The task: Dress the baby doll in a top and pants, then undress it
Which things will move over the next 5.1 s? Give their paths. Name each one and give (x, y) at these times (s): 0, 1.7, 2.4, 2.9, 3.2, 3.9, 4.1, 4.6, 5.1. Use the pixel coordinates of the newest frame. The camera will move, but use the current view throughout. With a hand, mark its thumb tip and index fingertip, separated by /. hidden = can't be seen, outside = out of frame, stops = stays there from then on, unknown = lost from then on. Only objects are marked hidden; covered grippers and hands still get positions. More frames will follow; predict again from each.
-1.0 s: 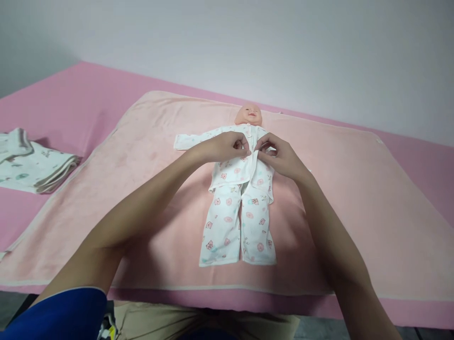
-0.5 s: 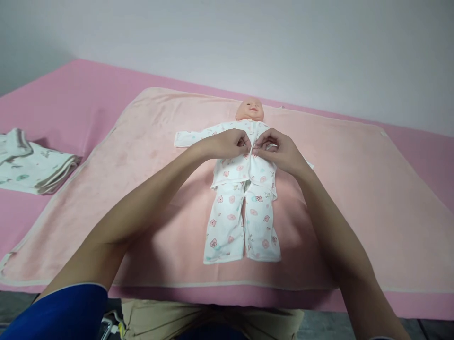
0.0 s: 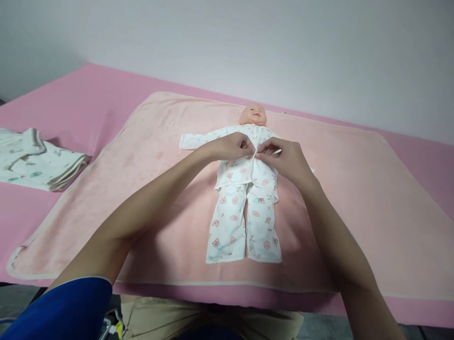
left hand: (252, 158)/(248, 161) (252, 144)/(245, 140) (255, 140)/(244, 140) (254, 139)/(245, 142) (260, 138)/(247, 141) (260, 138)/(246, 140) stops
right hand: (257, 157)/(259, 155) (261, 139)/(262, 136) (257, 142)/(264, 138) (261, 140)/(257, 140) (260, 140)/(260, 132) (259, 138)/(262, 136) (258, 134)/(262, 134) (259, 133)/(263, 130) (259, 133)/(265, 131)

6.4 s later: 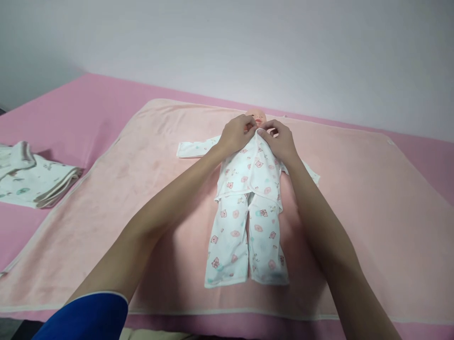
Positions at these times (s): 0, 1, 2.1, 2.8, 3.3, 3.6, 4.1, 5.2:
left hand: (255, 129)/(255, 131) (257, 131)/(258, 131) (255, 132)/(253, 133) (255, 134)/(252, 131) (254, 132)/(246, 128) (255, 133)/(245, 128) (255, 134)/(245, 128) (252, 160)/(243, 164)
right hand: (256, 130)/(261, 130) (257, 133)/(259, 129) (259, 136)/(261, 129) (256, 136)/(263, 130) (255, 134)/(263, 132) (254, 133)/(263, 133) (255, 135)/(264, 133) (251, 162)/(260, 168)

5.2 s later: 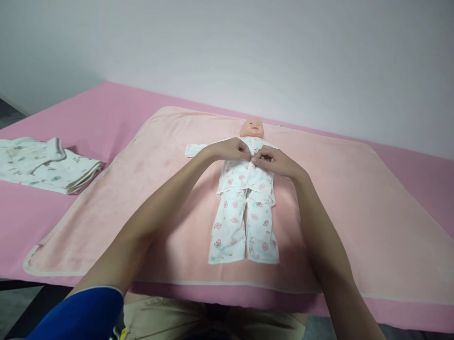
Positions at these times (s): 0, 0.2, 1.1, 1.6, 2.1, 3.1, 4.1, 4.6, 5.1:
left hand: (250, 160)/(243, 163) (250, 161)/(241, 163) (249, 148)/(244, 148) (254, 148)/(247, 152) (253, 145)/(244, 149) (254, 140)/(245, 142) (256, 138)/(243, 141) (257, 136)/(248, 139) unknown
right hand: (249, 161)/(257, 166) (249, 162)/(255, 166) (253, 145)/(261, 151) (254, 149)/(258, 152) (253, 144)/(260, 148) (253, 138)/(258, 143) (256, 138)/(259, 142) stops

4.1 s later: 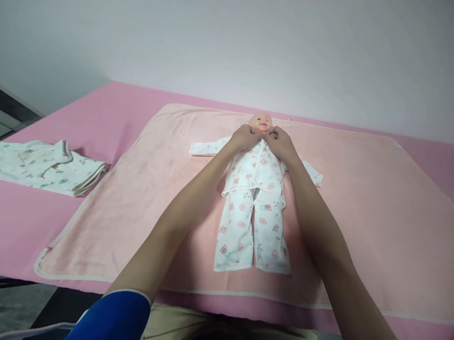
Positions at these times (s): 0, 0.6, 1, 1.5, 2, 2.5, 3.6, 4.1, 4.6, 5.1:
white floral baby pants: (253, 231) (253, 231) (253, 231) (253, 231) (253, 231) (253, 231) (253, 231) (259, 224) (260, 249) (260, 269)
right hand: (263, 135)/(268, 138) (265, 133)/(266, 136) (265, 136)/(267, 137) (263, 136)/(268, 136) (264, 135)/(267, 134) (264, 193)/(267, 182) (320, 191)/(324, 192) (272, 153)/(277, 153) (264, 191)/(275, 176) (263, 218)/(275, 192)

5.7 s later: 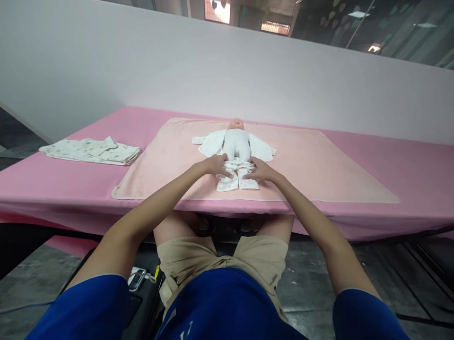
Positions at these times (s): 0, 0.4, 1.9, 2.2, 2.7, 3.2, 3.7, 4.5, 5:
white floral baby pants: (238, 176) (236, 177) (241, 168) (249, 147) (256, 148) (264, 146) (266, 152) (264, 143) (268, 151)
left hand: (232, 180)/(226, 164) (231, 186)/(225, 170) (236, 142)/(227, 137) (239, 83)/(231, 97) (255, 96)/(237, 101) (286, 93)/(282, 90) (304, 97)/(299, 95) (302, 78)/(303, 72) (293, 90)/(293, 77)
right hand: (243, 178)/(247, 164) (245, 187)/(249, 175) (253, 164)/(269, 150) (275, 99)/(284, 103) (299, 107)/(280, 106) (296, 123)/(295, 121) (296, 94)/(302, 95) (294, 88)/(301, 89) (294, 89)/(297, 95)

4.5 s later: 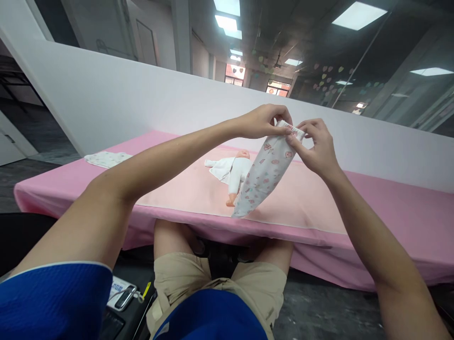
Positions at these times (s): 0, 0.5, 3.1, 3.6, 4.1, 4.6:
white floral baby top: (223, 169) (223, 169) (223, 169) (239, 166) (240, 163) (240, 162)
white floral baby pants: (267, 168) (270, 174) (104, 182) stops
left hand: (291, 133)/(293, 128) (286, 138)/(286, 130) (95, 141)/(81, 142) (232, 162)/(227, 159) (228, 161)/(228, 163) (227, 160)/(227, 162)
right hand: (287, 137)/(292, 137) (286, 138)/(290, 141) (228, 166)/(229, 166) (236, 161)/(236, 159) (228, 165)/(231, 162) (228, 164)/(232, 160)

